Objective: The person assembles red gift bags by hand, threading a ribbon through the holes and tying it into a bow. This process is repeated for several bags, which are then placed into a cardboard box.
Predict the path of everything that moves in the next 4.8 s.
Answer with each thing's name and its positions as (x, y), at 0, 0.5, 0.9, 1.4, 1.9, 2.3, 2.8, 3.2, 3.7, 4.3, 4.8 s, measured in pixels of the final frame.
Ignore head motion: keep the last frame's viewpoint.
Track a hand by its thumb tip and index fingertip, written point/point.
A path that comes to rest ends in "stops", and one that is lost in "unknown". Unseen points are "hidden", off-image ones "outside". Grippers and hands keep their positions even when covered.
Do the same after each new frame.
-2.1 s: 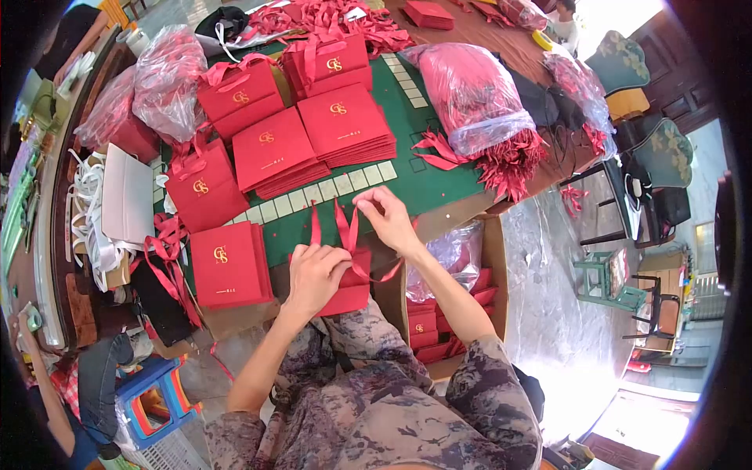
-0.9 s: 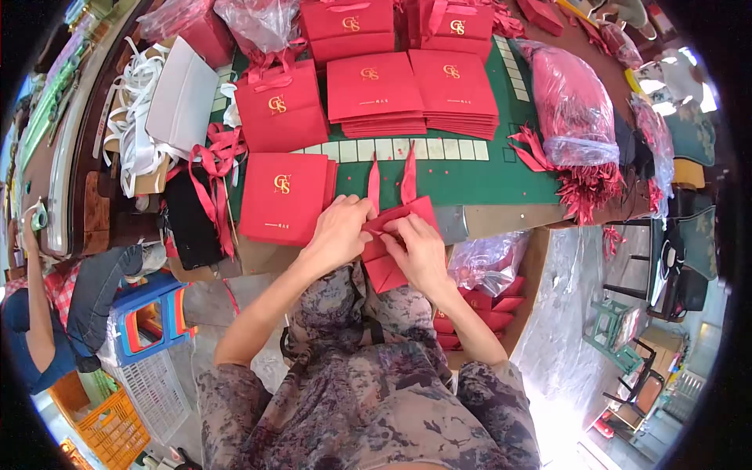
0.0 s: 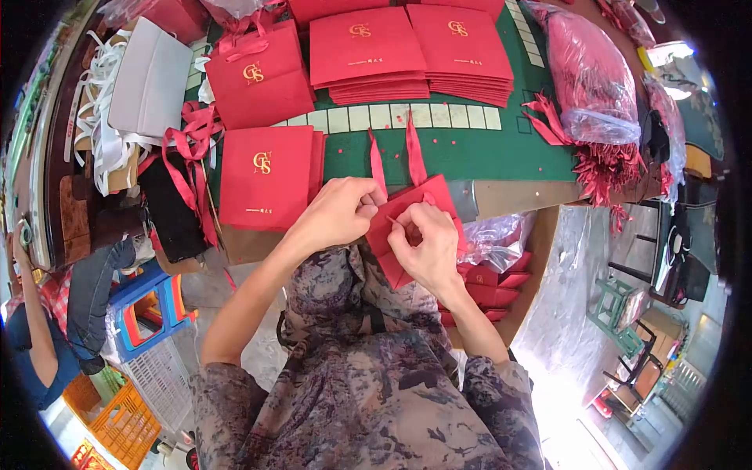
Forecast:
red gift bag with gold logo: (411, 229) (418, 219) (421, 217) (421, 218) (423, 217) (420, 229) (422, 232) (419, 258) (413, 249) (412, 258) (409, 249)
red satin ribbon: (425, 202) (429, 195) (431, 192) (432, 193) (433, 191) hidden hidden hidden hidden (425, 257) (419, 248)
left hand: (366, 208)/(374, 203) (371, 205)/(379, 197) (382, 208)/(386, 198) (379, 212)/(384, 198) (379, 214)/(387, 201) (381, 206)/(391, 196) (390, 206)/(405, 194) (413, 230)/(419, 214) (421, 234)/(417, 222) (415, 199)/(408, 191) (403, 178)/(397, 172)
right hand: (397, 226)/(406, 228) (391, 222)/(402, 224) (400, 215)/(407, 215) (399, 220)/(406, 220) (398, 217)/(405, 219) (398, 215)/(406, 219) (406, 210)/(416, 207) (426, 205)/(428, 197) (425, 190)/(425, 188) (459, 177)/(454, 169) (443, 168)/(455, 171)

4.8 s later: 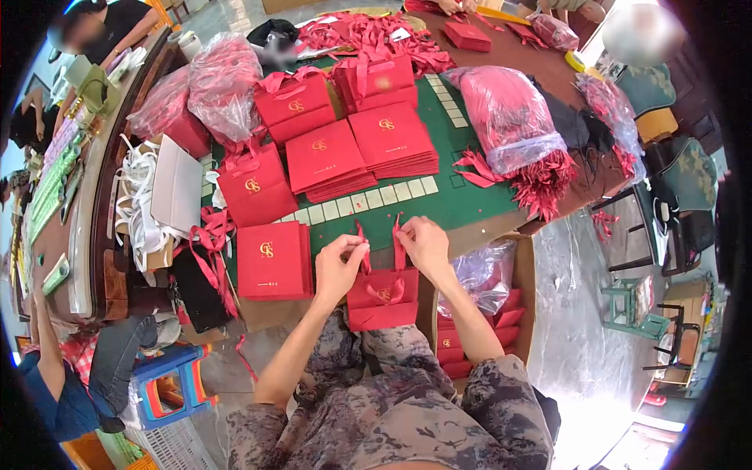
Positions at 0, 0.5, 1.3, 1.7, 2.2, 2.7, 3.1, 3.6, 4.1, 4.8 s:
red gift bag with gold logo: (383, 298) (384, 301) (386, 293) (398, 293) (390, 306) (363, 277) (251, 177) (256, 186) stops
red gift bag with gold logo: (269, 258) (269, 258) (269, 258) (269, 258) (269, 258) (269, 258) (269, 258) (269, 258) (274, 261) (303, 272)
red satin ribbon: (385, 293) (386, 293) (389, 285) (405, 250) (396, 259) (360, 222) (232, 135) (244, 158) stops
red satin ribbon: hidden hidden hidden hidden hidden hidden hidden (472, 166) (475, 186) (471, 225)
left hand: (364, 245)/(361, 242) (377, 248)/(379, 246) (375, 257)/(363, 235) (381, 303)/(376, 274) (371, 315)/(371, 286) (342, 293)/(337, 258) (236, 194)/(229, 174) (244, 209)/(225, 193) (268, 247)/(254, 224) (288, 249)/(274, 249)
right hand: (397, 233)/(407, 233) (388, 246)/(384, 234) (393, 236)/(391, 235) (420, 200)/(416, 200) (397, 214)/(395, 215) (395, 200)/(387, 193) (404, 228)/(398, 221) (470, 183)/(471, 174) (459, 205)/(459, 204) (434, 249)/(432, 247)

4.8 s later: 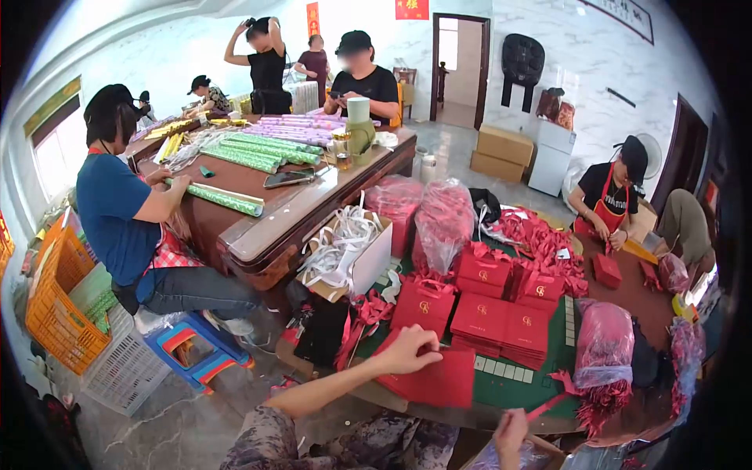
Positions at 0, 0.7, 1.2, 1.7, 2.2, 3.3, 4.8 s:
red gift bag with gold logo: (435, 376) (454, 419) (444, 419) (440, 426) (447, 426) (456, 424) (451, 454)
red satin ribbon: (542, 409) (522, 414) (513, 422) (516, 418) (516, 417) (511, 421) (513, 439)
left hand: (439, 357)/(431, 351) (464, 403)/(471, 396) (467, 410)/(470, 401) (456, 408)/(465, 402) (457, 413)/(469, 407) (460, 414)/(474, 407) (454, 449)/(459, 447)
right hand: (509, 415)/(508, 413) (497, 410)/(502, 406) (477, 414)/(479, 410) (477, 416)/(479, 419) (471, 420)/(477, 418) (466, 422)/(469, 423) (467, 446)/(467, 442)

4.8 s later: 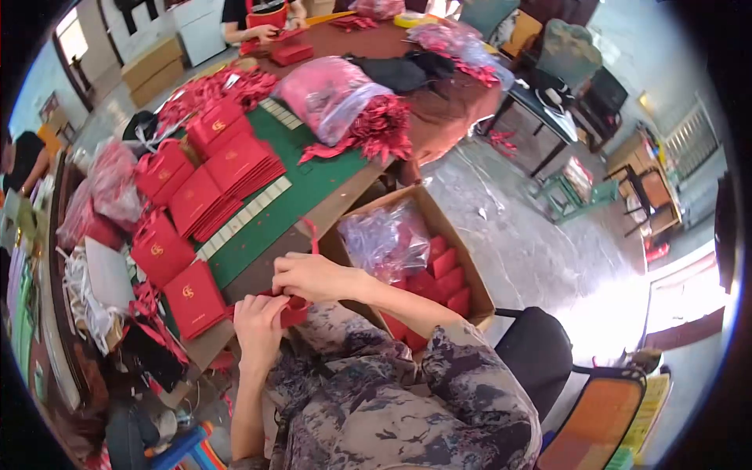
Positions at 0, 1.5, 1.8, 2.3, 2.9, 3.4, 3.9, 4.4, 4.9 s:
red gift bag with gold logo: (288, 311) (269, 293) (256, 287) (267, 275) stops
red satin ribbon: (313, 241) (297, 280) (293, 270) (267, 243) (272, 247) (270, 253) stops
left hand: (282, 306)/(283, 301) (259, 276)/(257, 268) (243, 268)/(239, 260) (237, 267)/(222, 245) (245, 284)/(236, 264) (237, 283)/(232, 276) (240, 280)/(244, 278) stops
right hand: (286, 292)/(282, 289) (339, 287)/(341, 290) (350, 274)/(353, 272) (298, 252)/(313, 247) (263, 272)/(262, 266) (260, 277)/(261, 275) (256, 284)/(260, 286) stops

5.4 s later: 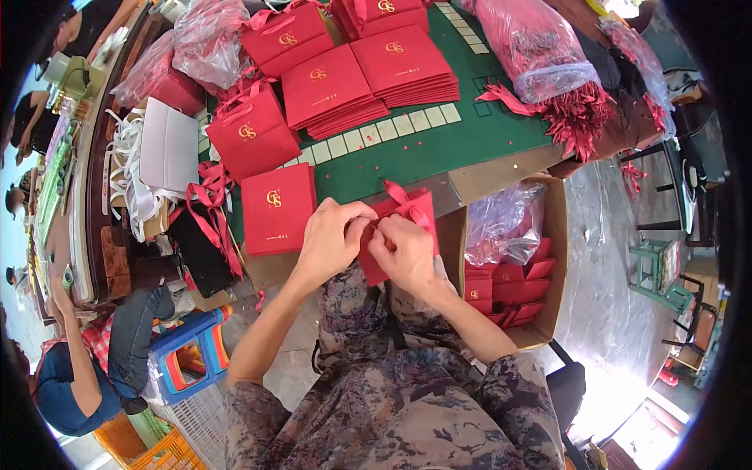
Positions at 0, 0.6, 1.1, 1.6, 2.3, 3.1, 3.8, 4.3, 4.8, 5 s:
red gift bag with gold logo: (395, 233) (394, 236) (396, 234) (393, 232) (397, 243) (393, 266) (391, 262) (385, 262) (388, 248) (402, 267)
red satin ribbon: (412, 208) (414, 212) (416, 212) (395, 198) (401, 251) (392, 221) (393, 242) (390, 236) (394, 200) (410, 198)
left hand: (363, 219)/(370, 214) (359, 229)/(365, 218) (361, 228)/(368, 217) (368, 233)/(366, 220) (380, 241)/(383, 235) (381, 240)/(375, 234) (381, 196)/(373, 189) (377, 204)/(374, 197) (373, 250)/(347, 205) (389, 264)/(367, 208)
right hand: (374, 236)/(383, 237) (382, 240)/(390, 243) (381, 235)/(388, 237) (387, 241)/(393, 237) (388, 224)/(385, 221) (379, 179)/(378, 182) (396, 192)/(398, 190) (385, 194)/(380, 188) (411, 170)/(403, 168) (424, 159)/(416, 159)

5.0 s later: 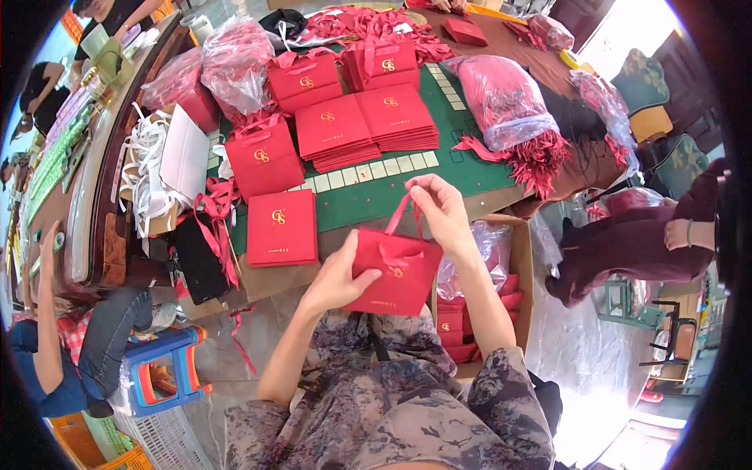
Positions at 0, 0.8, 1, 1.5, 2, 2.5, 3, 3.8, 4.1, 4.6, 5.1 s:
red gift bag with gold logo: (391, 273) (381, 290) (365, 263) (362, 198) (381, 232) (386, 235) (378, 238) stops
red satin ribbon: (399, 217) (386, 227) (364, 210) (382, 146) (406, 186) (406, 189) (378, 193) (383, 188) (410, 179) stops
red satin ribbon: hidden hidden hidden (474, 148) (478, 162) (472, 159) (491, 168) (494, 174) (501, 173) (484, 183) (463, 241)
left hand: (380, 271)/(364, 225) (371, 290)/(364, 264) (351, 264)/(340, 242) (360, 228)/(367, 202) (404, 257)/(406, 229) (388, 265)/(381, 222) (393, 267)/(371, 230) (402, 256)/(381, 222) (463, 191)/(468, 168) (500, 164)/(503, 148) (406, 188)/(405, 178)
right hand: (412, 188)/(405, 188) (412, 194)/(409, 186) (468, 165)/(472, 155) (472, 157)/(475, 153) (486, 174)/(488, 169) (470, 170)/(470, 167) (475, 192)/(476, 187) (477, 195)/(478, 192) (513, 182)/(511, 180) (470, 205)/(473, 198) (461, 274)/(463, 271)

